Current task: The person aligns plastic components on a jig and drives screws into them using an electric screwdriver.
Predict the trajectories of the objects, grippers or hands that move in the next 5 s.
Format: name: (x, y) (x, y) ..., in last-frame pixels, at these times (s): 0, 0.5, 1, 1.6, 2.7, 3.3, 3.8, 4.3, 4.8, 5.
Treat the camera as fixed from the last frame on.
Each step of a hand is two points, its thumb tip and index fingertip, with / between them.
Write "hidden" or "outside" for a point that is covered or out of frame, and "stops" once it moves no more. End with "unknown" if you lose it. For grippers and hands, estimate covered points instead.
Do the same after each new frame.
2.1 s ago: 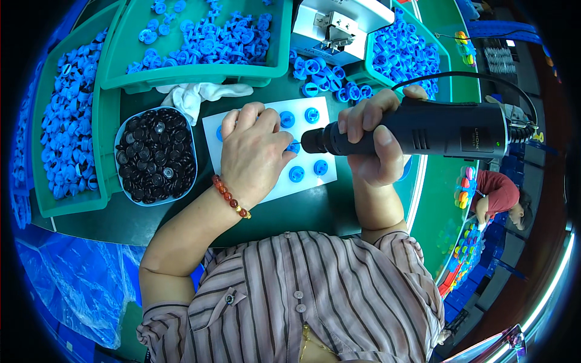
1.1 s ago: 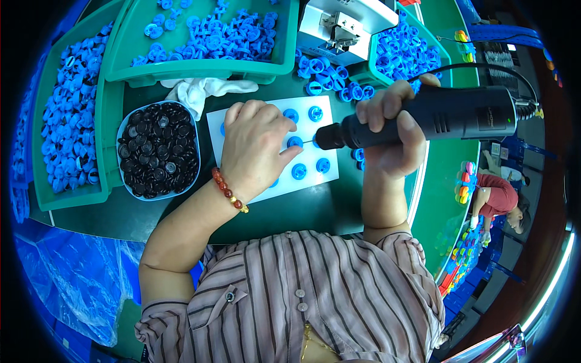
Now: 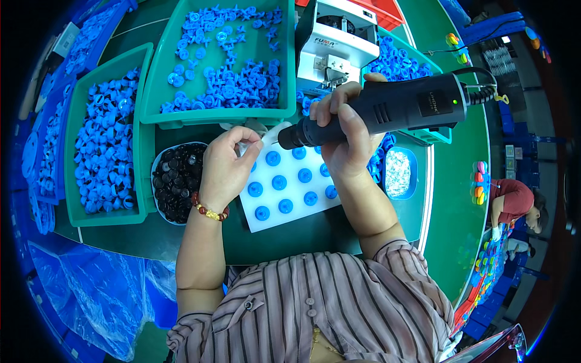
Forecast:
black electric screwdriver: (379, 111) (368, 109) (374, 109) (364, 105) (447, 122) (434, 106) (436, 82) (422, 69) (420, 66) (418, 56)
white cloth glove: (259, 139) (250, 149) (251, 136) (247, 145) (230, 131) (223, 136) stops
left hand: (257, 148)/(253, 142) (258, 150)/(256, 145) (256, 148)/(251, 145) (257, 150)/(254, 147) (254, 151)/(246, 148) (308, 209)/(306, 192) (296, 206)/(292, 202) (295, 205)/(295, 197) stops
right hand: (343, 109)/(369, 72) (324, 111)/(348, 80) (332, 105)/(354, 80) (322, 105)/(343, 78) (431, 107)/(445, 90) (415, 90)/(432, 72) (409, 64)/(429, 51) (394, 50)/(412, 42) (388, 47)/(401, 41) (384, 43)/(393, 36)

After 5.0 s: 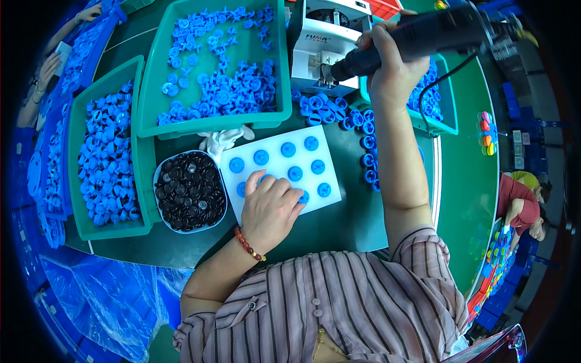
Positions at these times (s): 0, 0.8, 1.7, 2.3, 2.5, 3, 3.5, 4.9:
black electric screwdriver: (413, 43) (402, 158) (390, 156) (425, 64) (417, 54) (413, 51) (413, 105) (384, 154)
right hand: (375, 31)/(384, 24) (380, 167)/(394, 117) (352, 176)/(365, 117) (403, 45)/(426, 28) (392, 35)/(415, 22) (382, 36)/(406, 18) (400, 98)/(415, 61) (342, 175)/(358, 113)

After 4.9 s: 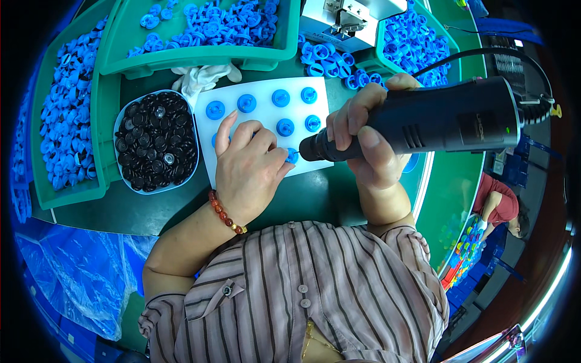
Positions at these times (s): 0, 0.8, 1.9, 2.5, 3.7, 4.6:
black electric screwdriver: (418, 123) (459, 92) (456, 29) (450, 24) (437, 119) (437, 133)
left hand: (286, 167)/(283, 159) (286, 142)/(288, 124) (303, 133)/(311, 121) stops
right hand: (363, 138)/(391, 69) (447, 79)/(462, 45) outside (426, 2)/outside (394, 110)/(424, 68) (396, 122)/(438, 89)

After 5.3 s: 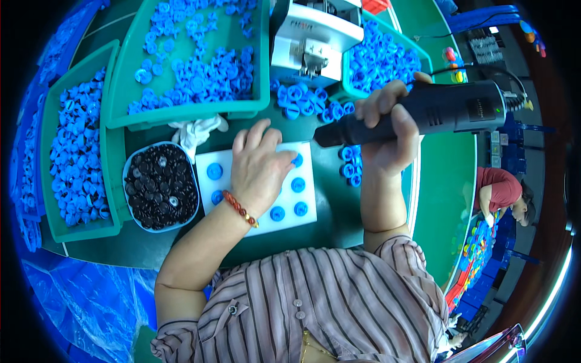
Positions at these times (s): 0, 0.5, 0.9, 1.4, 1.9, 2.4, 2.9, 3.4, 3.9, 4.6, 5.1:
black electric screwdriver: (416, 115) (408, 49) (407, 51) (414, 74) (405, 132) (394, 138) (391, 165) (418, 105) (413, 54) (423, 82) (407, 176)
left hand: (287, 167)/(292, 158) (289, 171)/(292, 161) (290, 171)/(292, 161) (293, 173)/(293, 163) (291, 171)/(291, 154) (289, 170)/(286, 156) (287, 171)/(288, 156) (300, 174)/(296, 161) (296, 195)/(296, 186) (298, 195)/(298, 188) (293, 192)/(296, 182)
right hand: (399, 113)/(415, 71) (377, 30)/(405, 17) (369, 32)/(397, 15) (386, 61)/(407, 37) (391, 132)/(410, 88) (361, 142)/(382, 94) (337, 170)/(368, 125) (405, 96)/(425, 64) (383, 32)/(413, 19) (394, 63)/(421, 42) (397, 183)/(417, 133)

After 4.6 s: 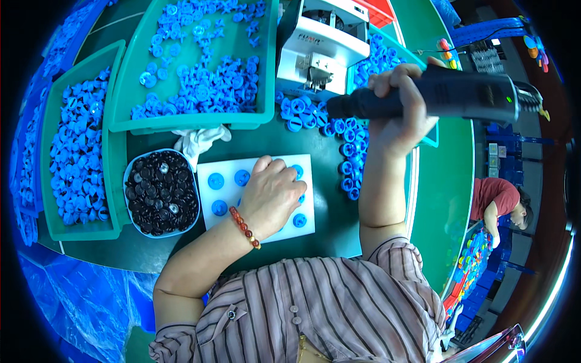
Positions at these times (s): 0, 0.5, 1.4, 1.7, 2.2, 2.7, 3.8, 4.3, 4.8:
black electric screwdriver: (427, 96) (407, 190) (396, 206) (394, 199) (427, 109) (412, 65) (400, 180) (395, 182) (390, 190)
right hand: (399, 77)/(426, 56) (397, 196)/(418, 147) (366, 220)/(399, 175) (366, 211)/(397, 166) (414, 95)/(443, 66) (386, 43)/(411, 29) (381, 187)/(405, 134) (371, 191)/(395, 138) (341, 201)/(374, 145)

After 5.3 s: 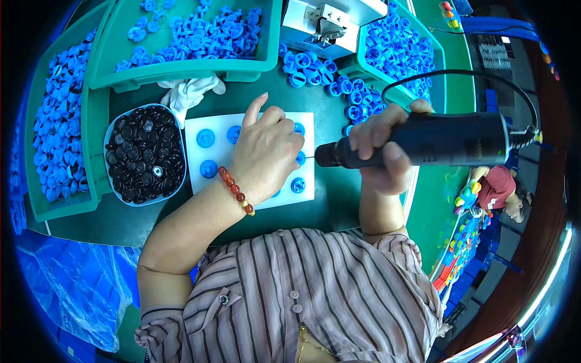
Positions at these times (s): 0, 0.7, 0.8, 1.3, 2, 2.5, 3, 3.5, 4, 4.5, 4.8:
black electric screwdriver: (419, 144) (443, 31) (437, 29) (434, 25) (444, 110) (429, 160) (428, 163) (425, 165) (419, 160) (418, 165) (414, 156)
white jig holding blue parts: (253, 162) (253, 162) (251, 164) (252, 153) (252, 146) stops
left hand: (292, 165)/(294, 151) (295, 191)/(294, 185) (294, 191)/(293, 185) (297, 179)/(296, 172) (298, 167)/(300, 160) (304, 174)/(307, 164) (303, 172)/(303, 169) (298, 169)/(302, 159) stops
right hand: (390, 151)/(418, 98) (413, 6)/outside (409, 2)/outside (397, 1)/outside (435, 99)/(458, 68) (430, 165)/(445, 115) (426, 170)/(447, 119) (412, 171)/(442, 121) (394, 164)/(427, 117) (384, 169)/(419, 119) (376, 168)/(408, 110)

